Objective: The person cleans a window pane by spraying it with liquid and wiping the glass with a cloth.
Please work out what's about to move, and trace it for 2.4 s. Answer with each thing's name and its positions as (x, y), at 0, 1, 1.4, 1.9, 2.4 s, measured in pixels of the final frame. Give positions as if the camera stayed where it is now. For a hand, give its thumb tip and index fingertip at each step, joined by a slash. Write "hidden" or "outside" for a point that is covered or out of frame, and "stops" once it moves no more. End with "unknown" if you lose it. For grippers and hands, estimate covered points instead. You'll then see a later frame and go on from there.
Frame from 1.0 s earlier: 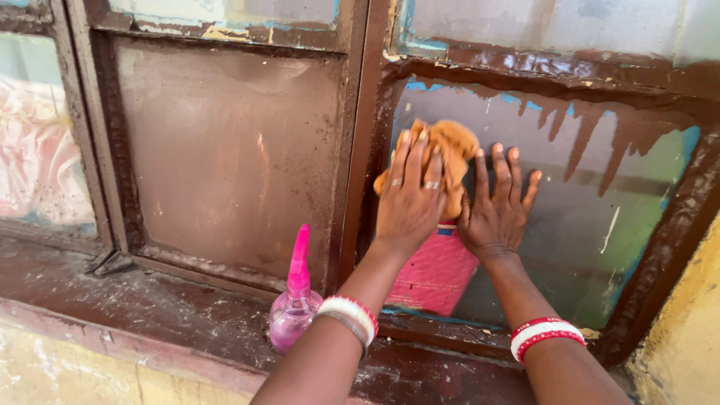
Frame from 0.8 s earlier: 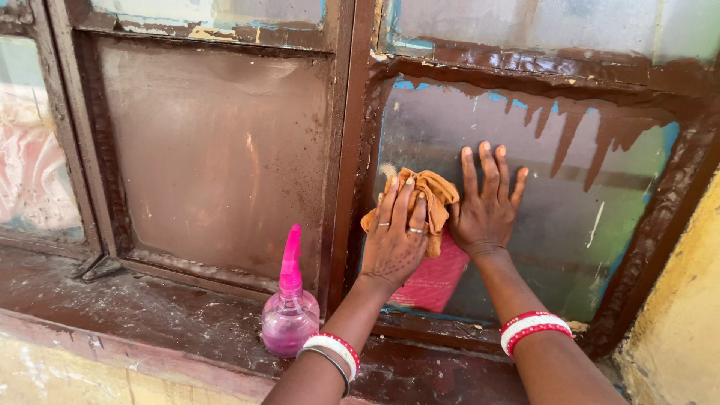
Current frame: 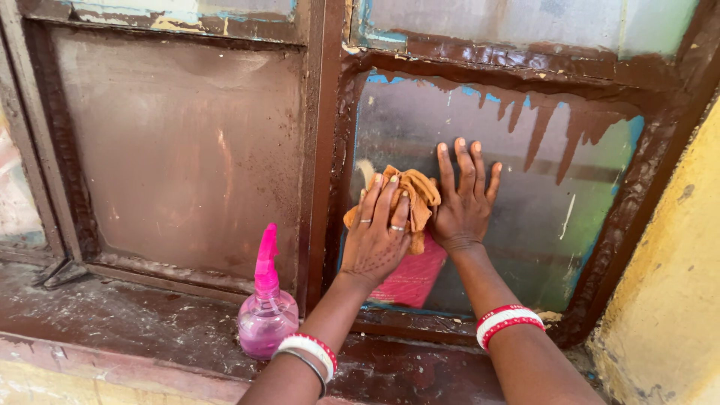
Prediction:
orange cloth: (401, 206) (408, 177) (407, 190) (403, 159) (506, 179)
left hand: (412, 228)/(405, 193) (408, 197)/(410, 164) (408, 212)/(414, 178) (422, 186)/(409, 131) (482, 201)/(500, 150)
right hand: (433, 179)/(443, 145) (443, 183)/(442, 148) (443, 188)/(440, 152) (425, 165)/(414, 138) (529, 182)/(522, 155)

